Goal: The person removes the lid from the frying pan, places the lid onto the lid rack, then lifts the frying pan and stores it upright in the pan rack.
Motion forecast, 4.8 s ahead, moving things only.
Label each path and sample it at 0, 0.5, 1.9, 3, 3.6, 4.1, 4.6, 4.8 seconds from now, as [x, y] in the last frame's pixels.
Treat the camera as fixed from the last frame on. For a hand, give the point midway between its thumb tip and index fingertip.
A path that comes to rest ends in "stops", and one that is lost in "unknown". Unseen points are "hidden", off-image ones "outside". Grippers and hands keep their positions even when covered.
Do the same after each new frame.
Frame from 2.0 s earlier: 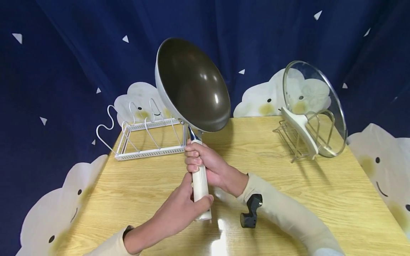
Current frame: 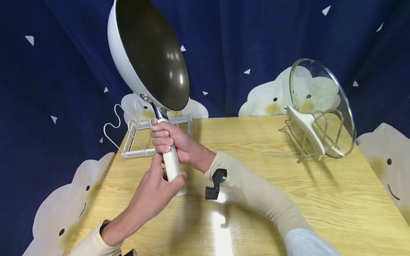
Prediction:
white frying pan: [149, 57] [144, 62] [144, 72] [150, 82] [153, 86] [155, 88] [159, 89] [160, 92]
left hand: [181, 165] [179, 169] [173, 173] [174, 173] [178, 173] [180, 174] [185, 173] [185, 174]
right hand: [157, 127] [155, 130] [151, 135] [155, 138] [159, 139] [162, 139] [167, 140] [167, 141]

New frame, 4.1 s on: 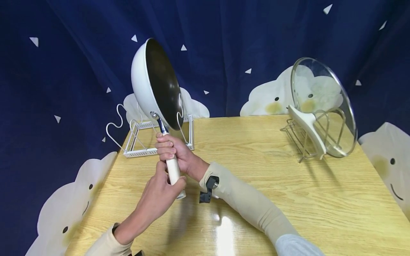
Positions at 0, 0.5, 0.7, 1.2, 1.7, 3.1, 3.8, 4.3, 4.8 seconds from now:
white frying pan: [156, 87] [160, 89] [161, 91] [163, 96] [165, 100] [169, 107] stops
left hand: [181, 173] [186, 172] [186, 173] [188, 174] [190, 176] [192, 183] [190, 182] [191, 183] [188, 179]
right hand: [163, 139] [167, 139] [168, 140] [171, 143] [173, 146] [176, 152] stops

